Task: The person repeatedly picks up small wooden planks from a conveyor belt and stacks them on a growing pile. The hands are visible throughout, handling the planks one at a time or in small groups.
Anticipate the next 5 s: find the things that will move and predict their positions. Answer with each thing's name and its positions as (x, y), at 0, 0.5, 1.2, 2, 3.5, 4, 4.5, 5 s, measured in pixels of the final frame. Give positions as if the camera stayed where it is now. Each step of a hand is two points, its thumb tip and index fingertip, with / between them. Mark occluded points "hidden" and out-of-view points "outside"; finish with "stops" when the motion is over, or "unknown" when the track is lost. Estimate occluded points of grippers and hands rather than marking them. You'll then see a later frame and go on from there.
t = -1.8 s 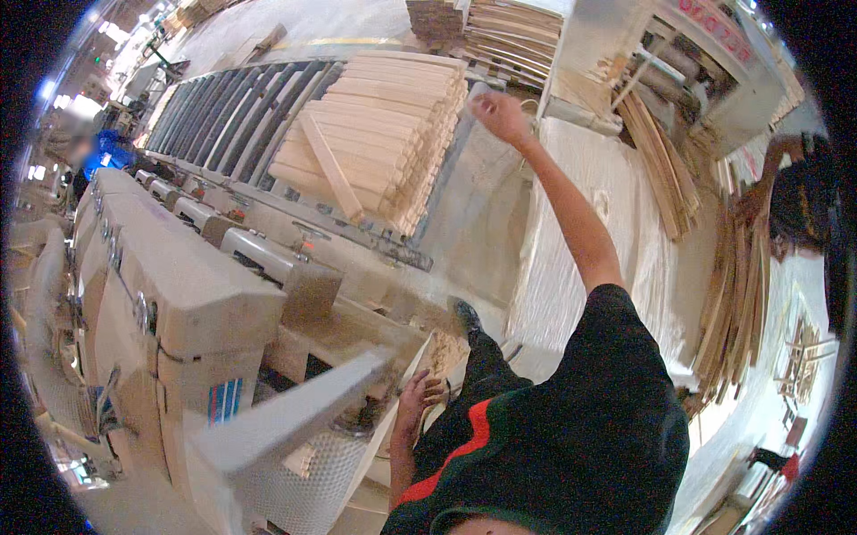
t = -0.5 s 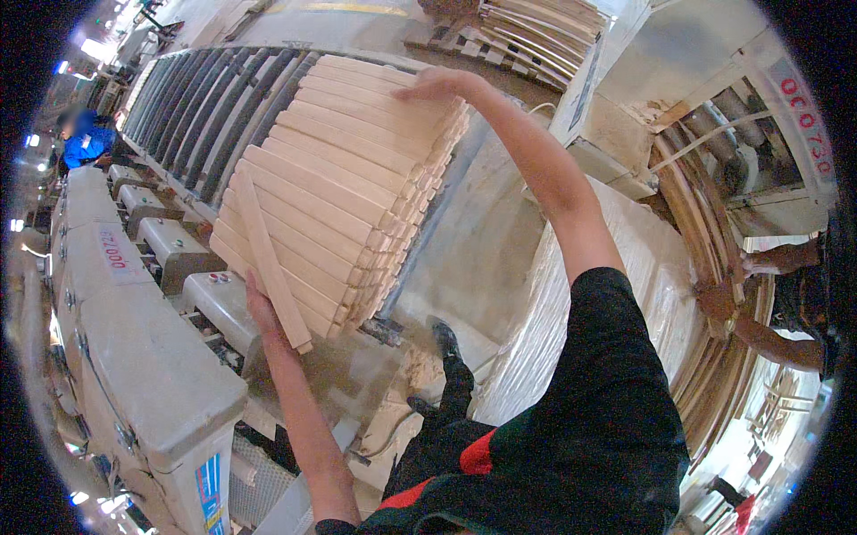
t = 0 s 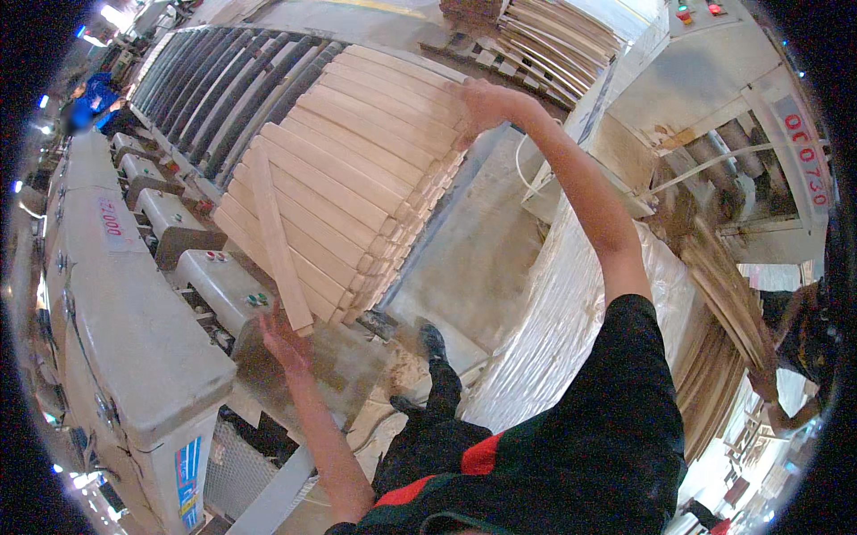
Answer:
bundle of light wooden planks: (404, 78) (395, 87) (381, 80) (496, 459) (256, 493) (242, 483) (250, 496) (250, 496)
left hand: (259, 316)/(273, 301) (260, 347)/(273, 330) (270, 363)/(280, 349) outside/(377, 490) (288, 507)/(286, 487) (295, 495)/(300, 476) (327, 480)/(338, 476) (358, 439)/(366, 435)
right hand: (463, 149)/(443, 85) (464, 138)/(442, 71) (413, 118)/(417, 56) (526, 510)/(516, 438) (270, 500)/(265, 480) (259, 487)/(250, 470) (342, 478)/(339, 468) (466, 232)/(472, 205)

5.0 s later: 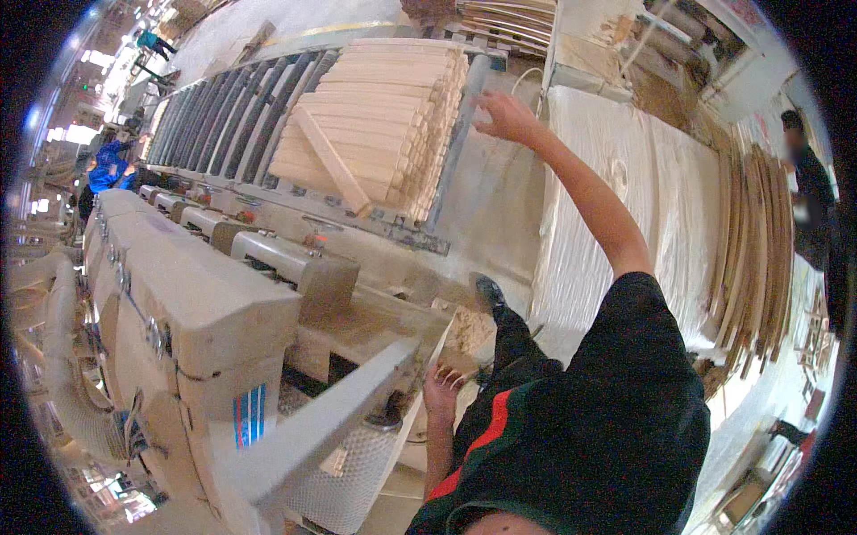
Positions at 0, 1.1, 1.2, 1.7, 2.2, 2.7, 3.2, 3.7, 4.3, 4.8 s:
bundle of light wooden planks: (396, 64) (393, 54) (393, 55) (386, 53) (431, 22) (447, 400) (373, 473) (342, 453) (350, 454) (337, 448)
left hand: (433, 365)/(441, 362) (444, 327)/(448, 329) (443, 329)/(448, 331) (442, 321)/(446, 322) (452, 291)/(452, 285) (506, 463)/(422, 362) (379, 481)/(380, 456) (378, 478)/(374, 460) (377, 482)/(374, 466) (370, 481)/(368, 462)
right hand: (479, 123)/(476, 102) (458, 78)/(428, 39) (455, 77)/(427, 38) (428, 73)/(413, 33) (492, 54)/(471, 40) (541, 408)/(511, 334) (437, 490)/(413, 455) (378, 473)/(365, 443) (379, 452)/(370, 436) (380, 450)/(367, 432)

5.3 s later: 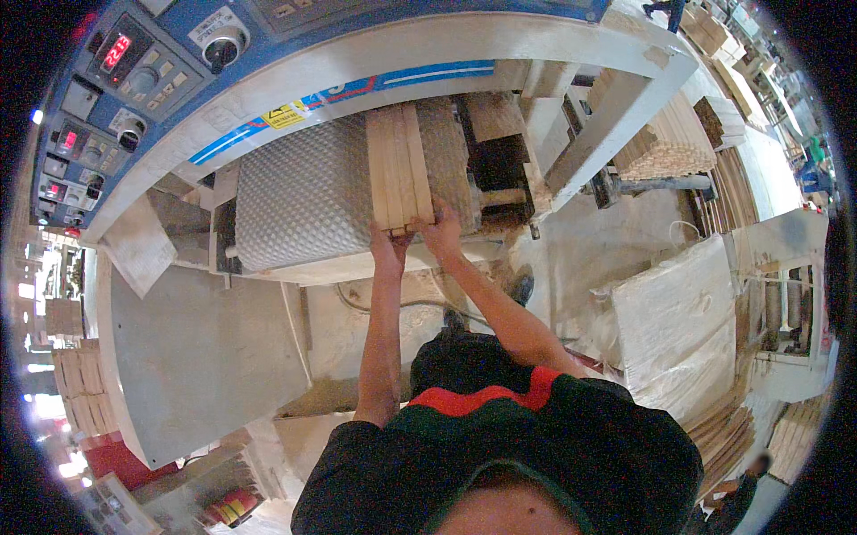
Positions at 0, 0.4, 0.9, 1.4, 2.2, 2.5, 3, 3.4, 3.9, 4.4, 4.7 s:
bundle of light wooden planks: (399, 167) (393, 161) (388, 143) (388, 143) (388, 143) (388, 143) hidden hidden hidden hidden hidden
bundle of light wooden planks: hidden hidden hidden (671, 114) (671, 114) (671, 115) (667, 115) (713, 167) (643, 224) (494, 268) (440, 259)
left hand: (373, 217)/(386, 208) (369, 219)/(393, 209) (447, 247)/(455, 252) (536, 265)/(531, 268) (574, 242)/(565, 240) (572, 250)/(564, 244) (572, 249)/(563, 244) (640, 220)/(634, 218) (649, 177)/(697, 202) (450, 220)/(532, 210) (385, 228)/(435, 206)
right hand: (409, 218)/(425, 196) (412, 217)/(431, 193) (517, 278)/(518, 274) (674, 183)/(684, 177) (691, 156)/(701, 136) (692, 155)/(703, 135) (685, 149)/(702, 132) (725, 215)/(723, 205) (616, 330)/(669, 293) (529, 323)/(551, 281) (462, 288)/(474, 249)

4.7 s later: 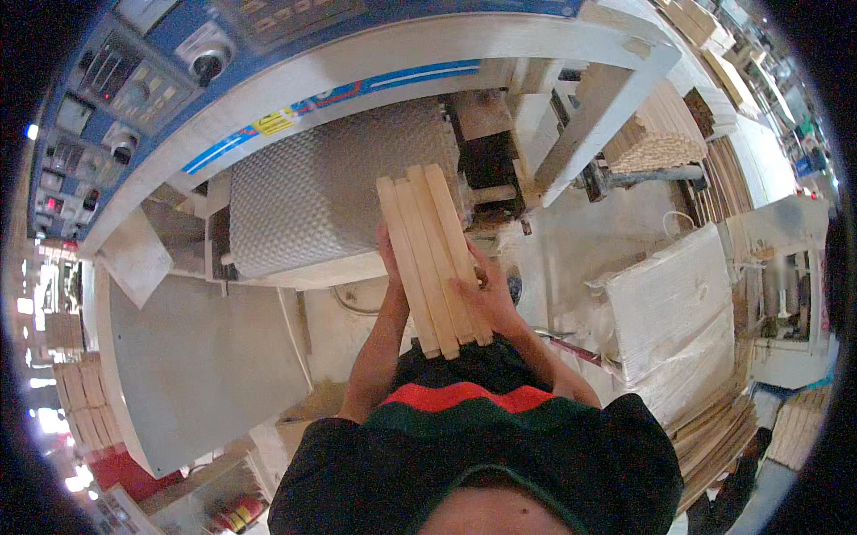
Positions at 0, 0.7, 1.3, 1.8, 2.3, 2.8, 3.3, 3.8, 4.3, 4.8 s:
bundle of light wooden planks: (433, 258) (425, 263) (421, 253) (415, 238) (407, 219) (406, 203) (392, 198) (389, 181) (383, 165) (383, 165)
left hand: (377, 229)/(425, 206) (401, 255)/(410, 253) (413, 270)/(413, 268) (414, 258)/(407, 254) (387, 242)/(399, 242) (386, 235)/(397, 233) (383, 241)/(387, 236) (373, 234)/(385, 232) (407, 270)/(421, 266) (533, 280)/(533, 270)
right hand: (455, 285)/(466, 247) (437, 293)/(452, 253) (441, 276)/(451, 250) (433, 267)/(445, 233) (417, 261)/(435, 221) (422, 252)/(434, 218) (407, 249)/(414, 218) (411, 242)/(418, 227) (477, 272)/(480, 275) (662, 180)/(667, 178)

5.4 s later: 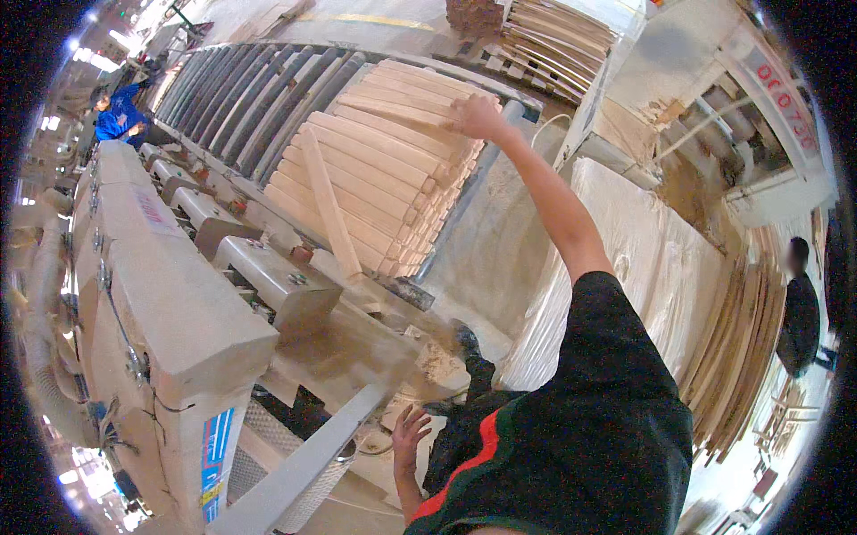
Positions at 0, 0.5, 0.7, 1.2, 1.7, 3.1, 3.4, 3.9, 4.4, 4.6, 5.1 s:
bundle of light wooden planks: (392, 118) (392, 118) (400, 138) (386, 131) (435, 111) (303, 471) (297, 471) (296, 464) (289, 465) (285, 463) (264, 456)
left hand: (416, 420)/(411, 406) (417, 415)/(410, 404) (413, 410)/(408, 401) (416, 411)/(411, 402) (440, 388)/(435, 373) (322, 499)/(324, 478) (321, 499)/(321, 485) (315, 496)/(312, 483) (312, 494)/(308, 482) (310, 495)/(309, 480) (328, 481)/(340, 465)
right hand: (445, 125)/(461, 104) (451, 179)/(444, 123) (454, 182)/(441, 126) (438, 158)/(430, 102) (479, 146)/(479, 117) (330, 510)/(321, 487) (324, 506)/(313, 485) (321, 474)/(317, 464) (320, 484)/(316, 471) (319, 481)/(317, 468) (384, 464)/(384, 451)

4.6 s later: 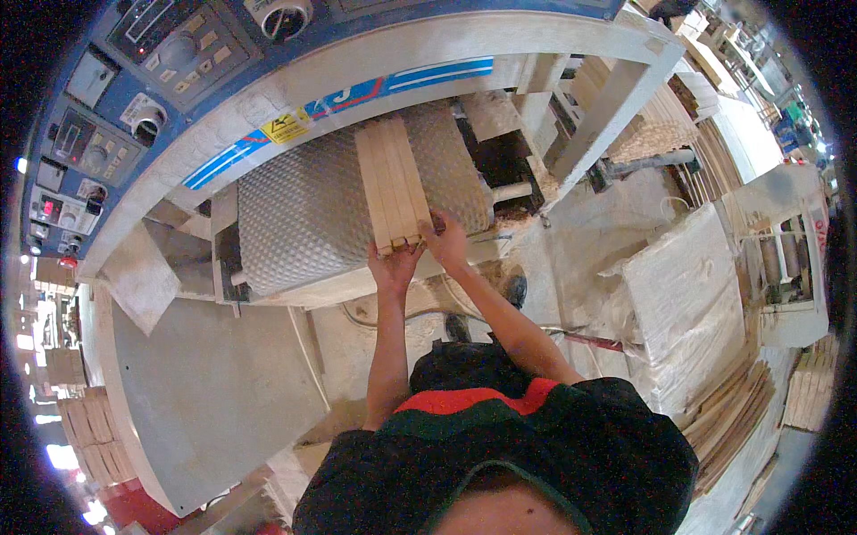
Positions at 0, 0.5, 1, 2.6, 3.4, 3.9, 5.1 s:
bundle of light wooden planks: (392, 185) (384, 157) (384, 157) (384, 157) hidden hidden hidden
bundle of light wooden planks: (636, 93) (636, 93) (636, 93) (635, 92) (645, 99) (684, 156) (479, 228)
single light wooden plank: (631, 83) (631, 83) (631, 83) (631, 83) (634, 84) (651, 104) (670, 106)
left hand: (375, 238)/(396, 221) (405, 245)/(431, 242) (508, 253)/(516, 264) (564, 230)/(556, 238) (560, 223)/(560, 226) (615, 127)/(605, 130) (452, 237)/(470, 220)
right hand: (422, 222)/(430, 212) (511, 254)/(516, 246) (646, 172)/(656, 168) (652, 125)/(660, 97) (661, 128)/(675, 113) (693, 175)/(700, 175) (528, 308)/(551, 248)

